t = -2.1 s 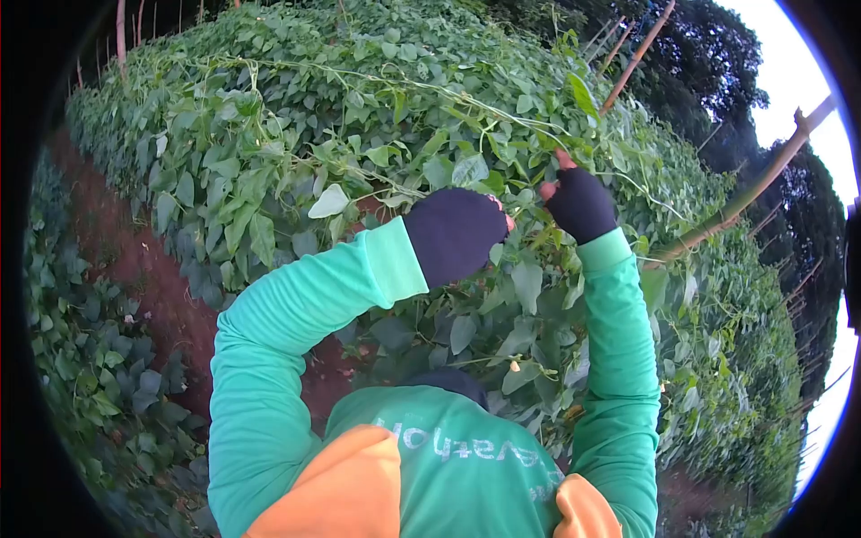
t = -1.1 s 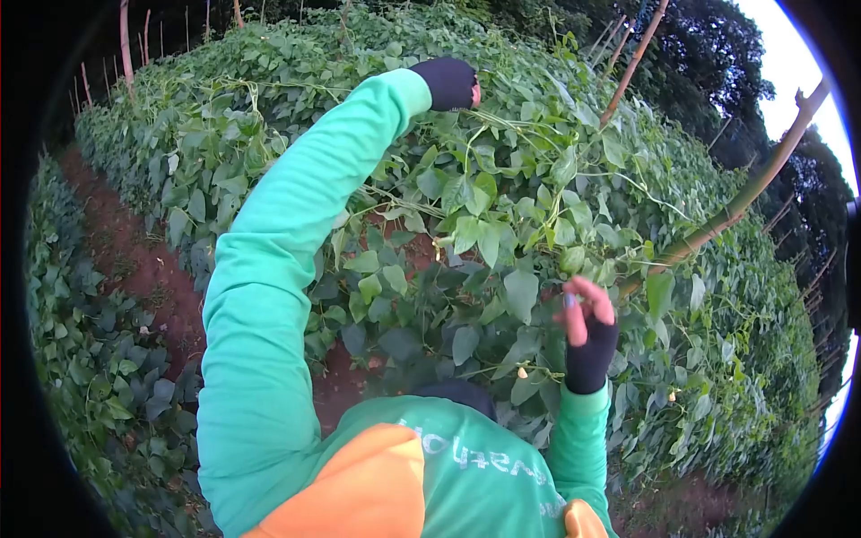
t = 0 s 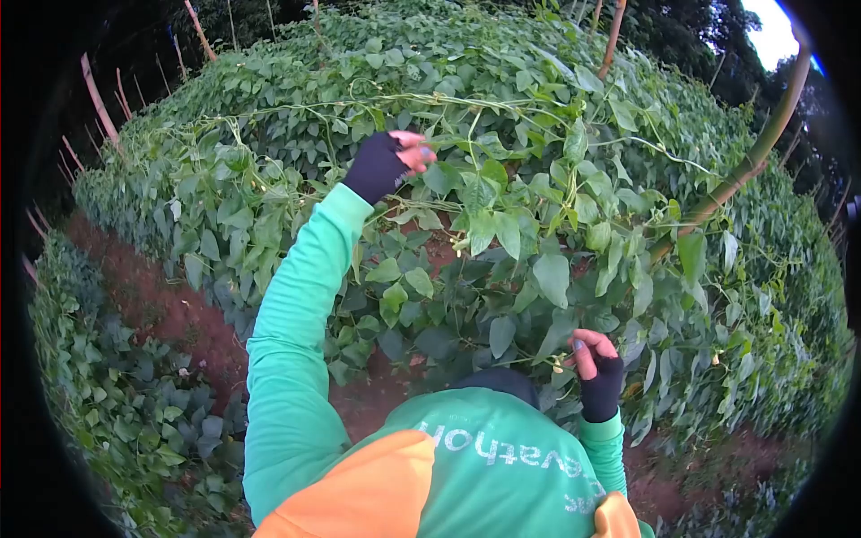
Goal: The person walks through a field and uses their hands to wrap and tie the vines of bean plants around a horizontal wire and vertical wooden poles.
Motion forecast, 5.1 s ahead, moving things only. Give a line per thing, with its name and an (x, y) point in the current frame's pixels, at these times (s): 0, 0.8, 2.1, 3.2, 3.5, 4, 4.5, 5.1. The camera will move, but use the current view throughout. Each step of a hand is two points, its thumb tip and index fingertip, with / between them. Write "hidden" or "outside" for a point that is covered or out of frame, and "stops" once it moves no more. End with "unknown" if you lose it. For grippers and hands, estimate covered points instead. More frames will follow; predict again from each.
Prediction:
left hand: (424, 148)/(430, 141) (396, 76)/(405, 71) (649, 532)/(639, 537) (690, 517)/(689, 517) (700, 512)/(694, 515) (627, 520)/(624, 521) (596, 520)/(595, 520) outside
right hand: (582, 344)/(578, 335) (585, 362)/(582, 352) (578, 470)/(581, 462) outside outside (567, 512)/(565, 514) (572, 509)/(568, 511) (606, 532)/(602, 530)

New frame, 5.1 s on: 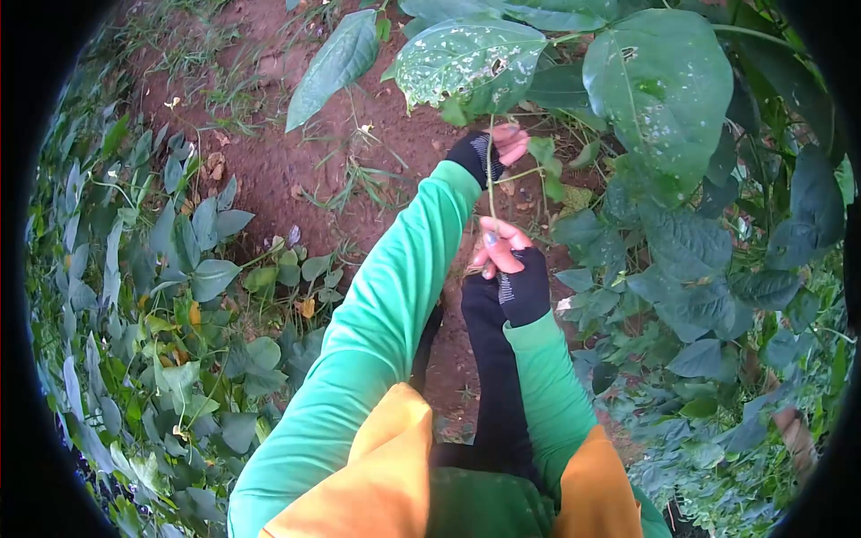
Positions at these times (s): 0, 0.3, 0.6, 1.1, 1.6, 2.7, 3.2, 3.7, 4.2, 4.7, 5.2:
long bean runner with small leaves: (490, 182) (515, 184) (506, 188) (495, 192) (507, 184) (548, 193) (728, 133) (722, 122) (708, 102) (783, 289) (678, 4)
left hand: (505, 140)/(518, 132) (498, 124)/(512, 112) (489, 149)/(490, 145) (474, 139)/(477, 135) (473, 159)/(484, 150) (455, 81)/(480, 83) (775, 72)/(766, 28) (709, 40)/outside (657, 93)/(682, 86) (748, 117)/(755, 59) (651, 2)/outside
right hand: (491, 237)/(483, 224) (533, 236)/(522, 227) (541, 232)/(529, 221) (529, 236)/(520, 223) (537, 238)/(523, 229) (594, 196)/(573, 143) (714, 55)/(699, 36) (720, 40)/(698, 24) (764, 231)/(732, 159) (745, 478)/(760, 446) (647, 419)/(653, 391)

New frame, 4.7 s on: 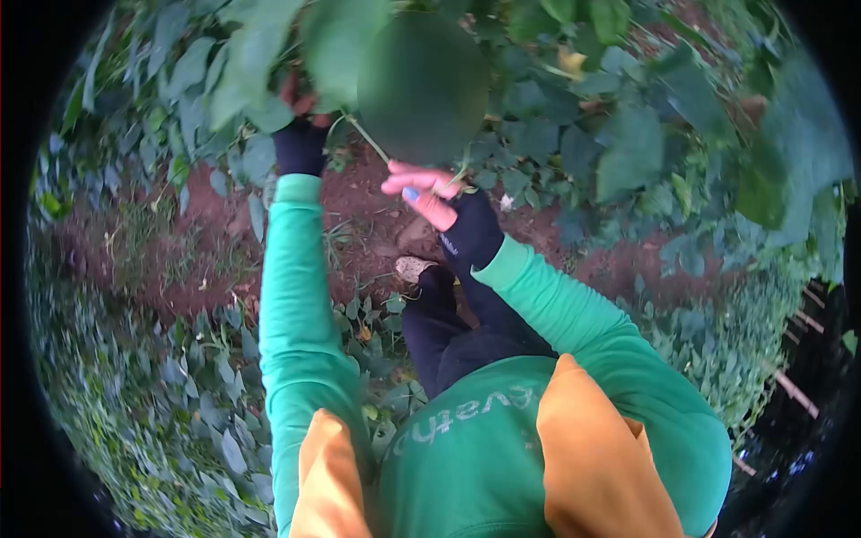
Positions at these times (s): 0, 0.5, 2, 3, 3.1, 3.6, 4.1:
long bean runner with small leaves: (366, 137) (298, 90) hidden hidden hidden hidden hidden
left hand: (329, 106)/(312, 86) (290, 110)/(290, 95) outside unknown
right hand: (406, 197)/(388, 184) (515, 215)/(520, 197) (509, 229)/(511, 220) (292, 308)/(291, 312) (304, 380)/(300, 380) outside outside

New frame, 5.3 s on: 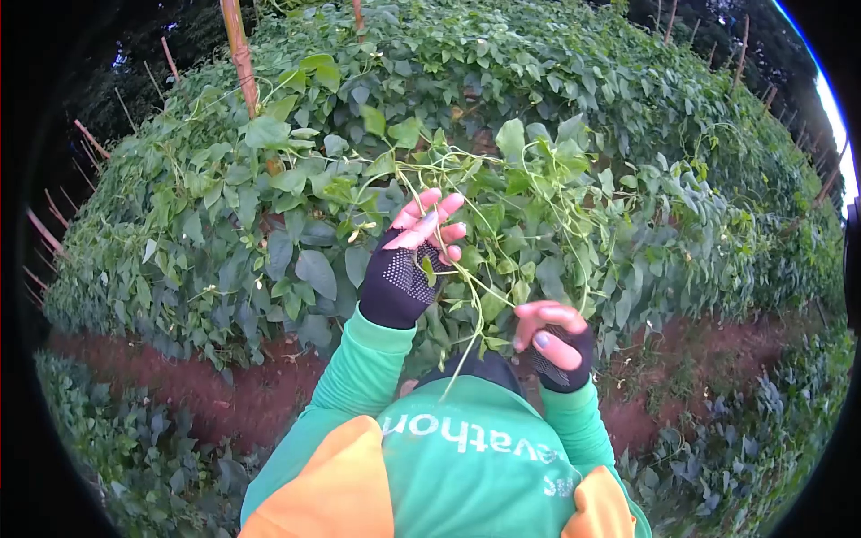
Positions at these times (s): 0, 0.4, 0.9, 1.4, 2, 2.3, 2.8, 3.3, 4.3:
bunch of leafy bean vine shoots: (437, 215) (400, 232) (392, 237) (408, 240) (416, 228) (419, 226) (385, 213) (345, 143) (420, 0)
left hand: (427, 217)/(430, 193) (382, 243)/(390, 225) (371, 286)/(377, 264) (378, 308)/(388, 290) (379, 303)/(392, 285) (370, 300)/(381, 287) (327, 266)/(337, 251) (299, 166)/(321, 156) (414, 9)/(404, 10)
right hand: (543, 342)/(544, 309) (600, 374)/(605, 333) (520, 294)/(507, 280) (461, 182)/(454, 170) (462, 157)/(465, 148) (522, 104)/(524, 105) (662, 226)/(654, 218) (653, 281)/(653, 277) (394, 27)/(398, 30)

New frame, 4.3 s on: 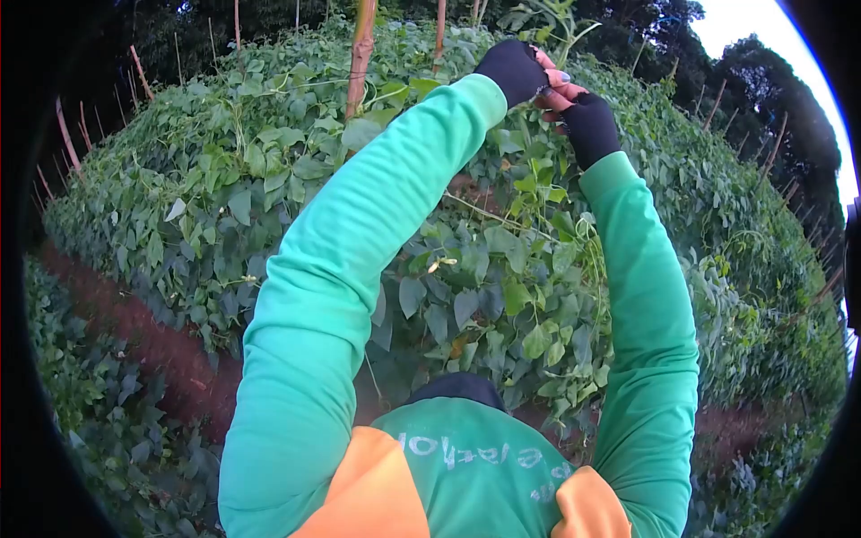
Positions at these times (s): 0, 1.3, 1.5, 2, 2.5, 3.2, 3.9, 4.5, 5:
bunch of leafy bean vine shoots: (552, 67) (513, 132) (507, 132) (511, 61) (475, 102) (460, 87) (474, 92) (462, 89) (457, 84)
left hand: (562, 82)/(547, 76) (480, 147)/(479, 128) (471, 146)/(472, 138) (410, 74)/(436, 50) (441, 115)/(447, 77) (406, 74)/(423, 65) (406, 92)/(411, 79) (399, 87)/(401, 77) (392, 73)/(398, 67)
right hand: (544, 93)/(542, 94) (523, 114)/(518, 123) (514, 122)/(501, 112) (499, 72)/(506, 77) (494, 98)/(481, 98) (495, 108)/(486, 89) (559, 465)/(558, 464) (509, 466)/(514, 466) (496, 457)/(502, 457)

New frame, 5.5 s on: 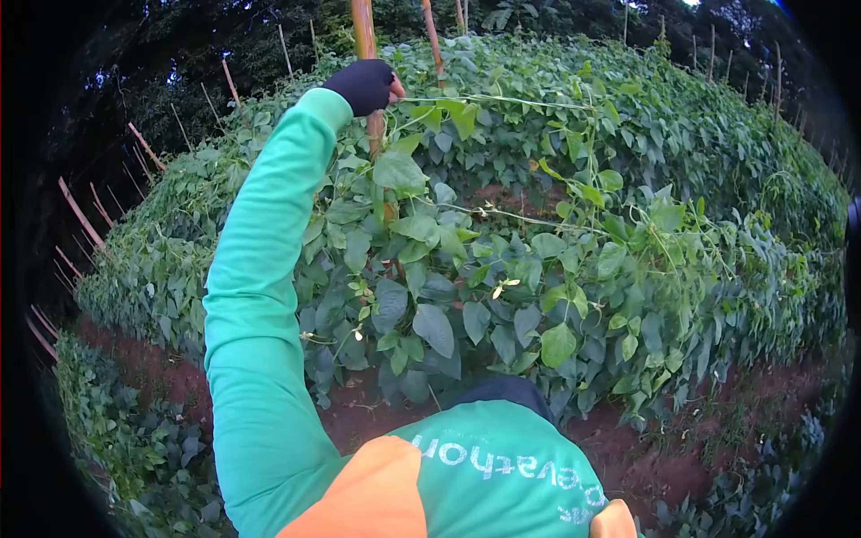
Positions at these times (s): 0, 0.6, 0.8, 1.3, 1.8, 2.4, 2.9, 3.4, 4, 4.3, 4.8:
bunch of leafy bean vine shoots: (471, 98) (514, 100) stops
pale green curling bean tendrils: (666, 242) (666, 242) (666, 242) (666, 242) (666, 242) (666, 242) (666, 242) (650, 283) (690, 308) (689, 302) (679, 256)
left hand: (391, 98)/(403, 89) (393, 111)/(401, 95) (404, 113)/(392, 106) (396, 108)/(397, 99) (393, 106)/(394, 92) (370, 113)/(376, 95) (366, 102)/(375, 99) (579, 256)/(581, 245) (689, 353)/(684, 328) (687, 304)/(679, 272) (730, 222)/(716, 163)
right hand: (573, 459)/(579, 459) (564, 469)/(569, 469) (564, 473)/(569, 474) (554, 469)/(555, 473) (547, 468)/(549, 466) (560, 471)/(561, 471) (719, 331)/(719, 321) (670, 349)/(671, 330) (711, 313)/(729, 279) (752, 284)/(748, 275) (726, 226)/(721, 186)

